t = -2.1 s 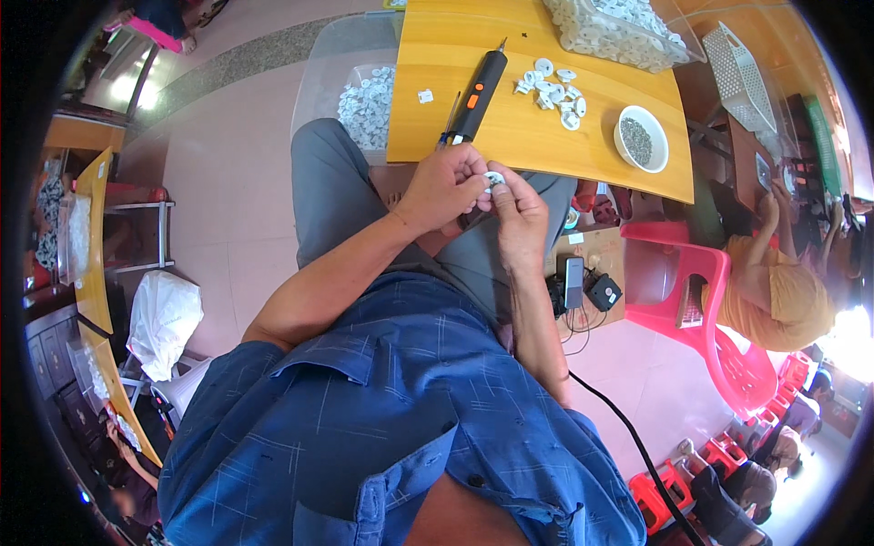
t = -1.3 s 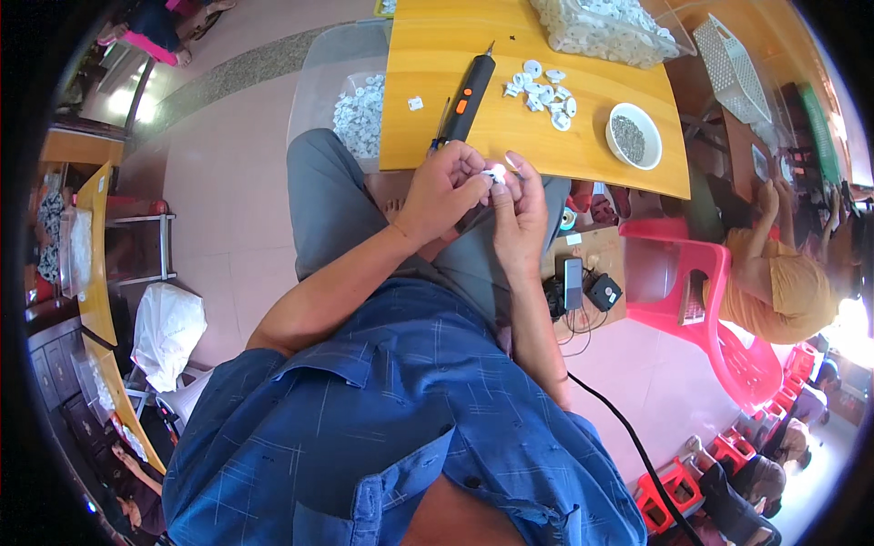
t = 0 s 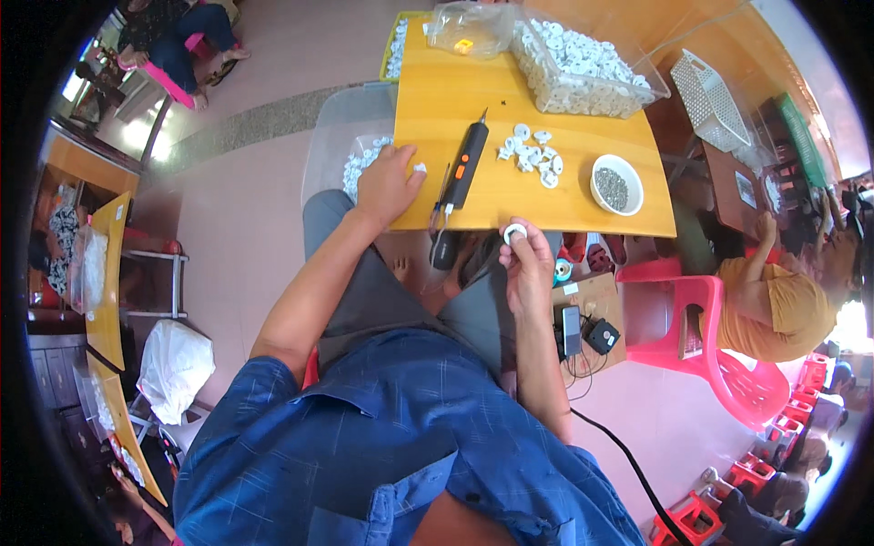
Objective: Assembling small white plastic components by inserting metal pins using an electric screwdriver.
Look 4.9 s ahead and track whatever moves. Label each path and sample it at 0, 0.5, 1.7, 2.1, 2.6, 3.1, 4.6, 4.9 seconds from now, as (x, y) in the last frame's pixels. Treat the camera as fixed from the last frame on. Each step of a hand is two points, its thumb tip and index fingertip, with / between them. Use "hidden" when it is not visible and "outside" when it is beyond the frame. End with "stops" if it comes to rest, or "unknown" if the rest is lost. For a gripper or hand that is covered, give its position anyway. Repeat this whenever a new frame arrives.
black electric screwdriver: (464, 164) (464, 164) (464, 164) (464, 164) (464, 164) (465, 160) (473, 277) (469, 286)
round white plastic component: (515, 233) (510, 231) (497, 234) (498, 236) (494, 240) (502, 237) (528, 228) (533, 229)
left hand: (421, 170)/(415, 156) (423, 173)/(421, 163) (497, 229)/(496, 225) (496, 229)/(496, 225) (493, 231)/(490, 225) (467, 192)/(451, 175) (484, 280)/(490, 277) (476, 296)/(486, 285)
right hand: (517, 233)/(516, 220) (517, 233)/(510, 215) (515, 233)/(498, 221) (516, 233)/(499, 223) (508, 238)/(495, 226) (506, 237)/(501, 227) (525, 231)/(526, 216) (531, 230)/(533, 216)

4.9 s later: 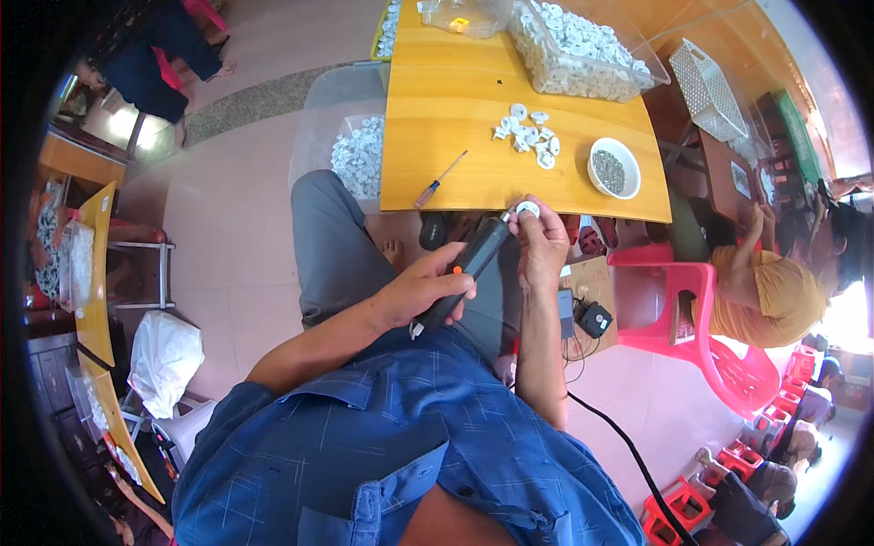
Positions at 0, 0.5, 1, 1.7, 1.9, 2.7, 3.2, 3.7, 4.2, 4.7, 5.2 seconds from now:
left hand: (471, 279)/(481, 268) (468, 284)/(484, 256) (468, 291)/(487, 249) (474, 278)/(484, 276) (476, 277)/(485, 273) (479, 279)/(486, 273) (480, 280)/(487, 274) (475, 274)/(482, 275) (466, 261)/(478, 275) stops

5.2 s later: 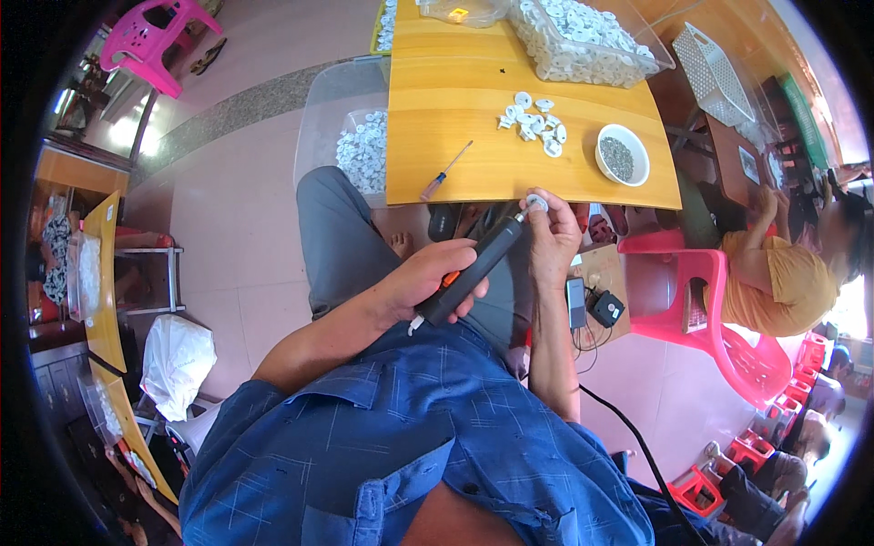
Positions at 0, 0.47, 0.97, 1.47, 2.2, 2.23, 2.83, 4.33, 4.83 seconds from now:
black electric screwdriver: (471, 270) (468, 266) (400, 297) (404, 292) (412, 293) (411, 293) (404, 295) (408, 288) (410, 290)
round white plastic component: (537, 203) (538, 200) (501, 182) hidden hidden hidden hidden hidden hidden
small manual screwdriver: (442, 175) (442, 175) (442, 175) (442, 175) (433, 194) (431, 195) (565, 116) (618, 107) (618, 107)
left hand: (474, 251)/(487, 267) (470, 241)/(495, 260) (377, 296)/(431, 290) (409, 310)/(415, 294) (406, 321)/(411, 298) (406, 322)/(411, 299) (402, 317)/(412, 293) (410, 310)/(416, 286) (410, 313)/(419, 285)
right hand: (535, 203)/(536, 189) (537, 201)/(539, 188) (495, 179)/(494, 171) (374, 152)/(366, 150) (440, 169)/(467, 162) (439, 173)/(468, 164) (586, 103)/(581, 106) (587, 63)/(604, 56) (575, 55)/(594, 51)

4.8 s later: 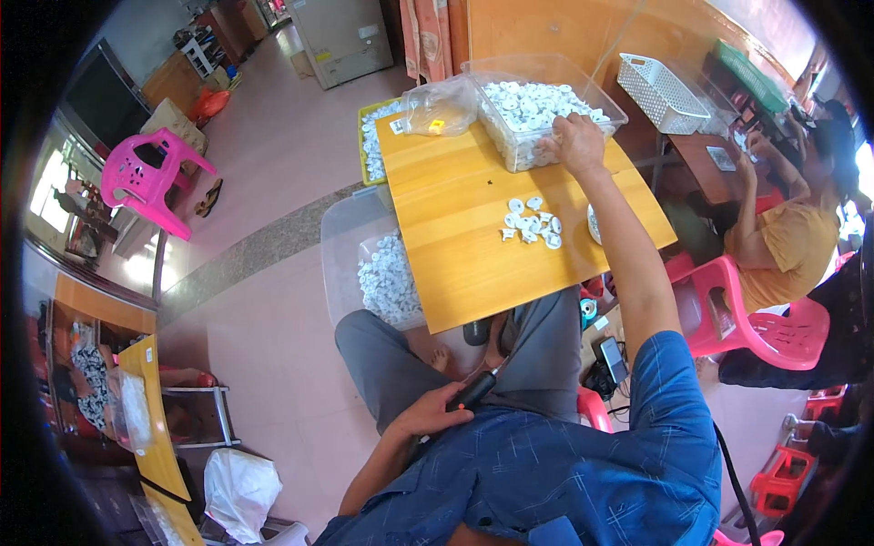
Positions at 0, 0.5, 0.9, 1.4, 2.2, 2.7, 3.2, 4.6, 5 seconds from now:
black electric screwdriver: (466, 397) (466, 398) (476, 394) (500, 384) (497, 383) (495, 378) (489, 365) stops
tiny metal screw: hidden hidden hidden hidden hidden (599, 231) (523, 284) (520, 305) (518, 297)
left hand: (471, 417)/(472, 391) (472, 418)/(470, 391) (478, 416)/(477, 387) (507, 403)/(509, 378) (504, 400)/(506, 376) (498, 393)/(502, 367) (489, 380)/(497, 356) stops
right hand: (543, 144)/(557, 132) (614, 190)/(616, 186) (605, 220)/(604, 219) (601, 215)/(607, 212) (598, 215)/(606, 213) (601, 218)/(603, 219) (533, 281)/(528, 278) (522, 301)/(519, 294) (546, 253)/(549, 241)

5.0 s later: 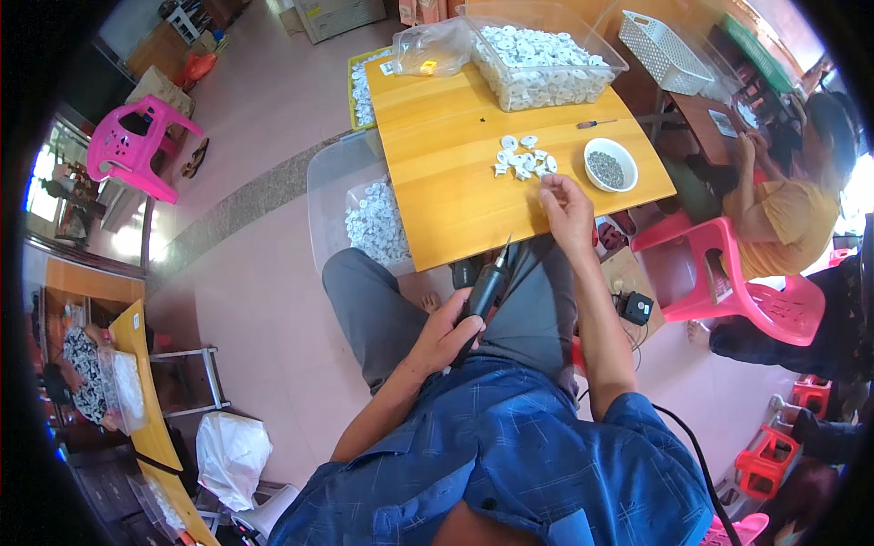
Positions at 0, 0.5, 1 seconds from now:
round white plastic component: (548, 179) (547, 183) (541, 217)
right hand: (541, 194)/(544, 182) (548, 181)/(547, 170) (549, 217)/(539, 203)

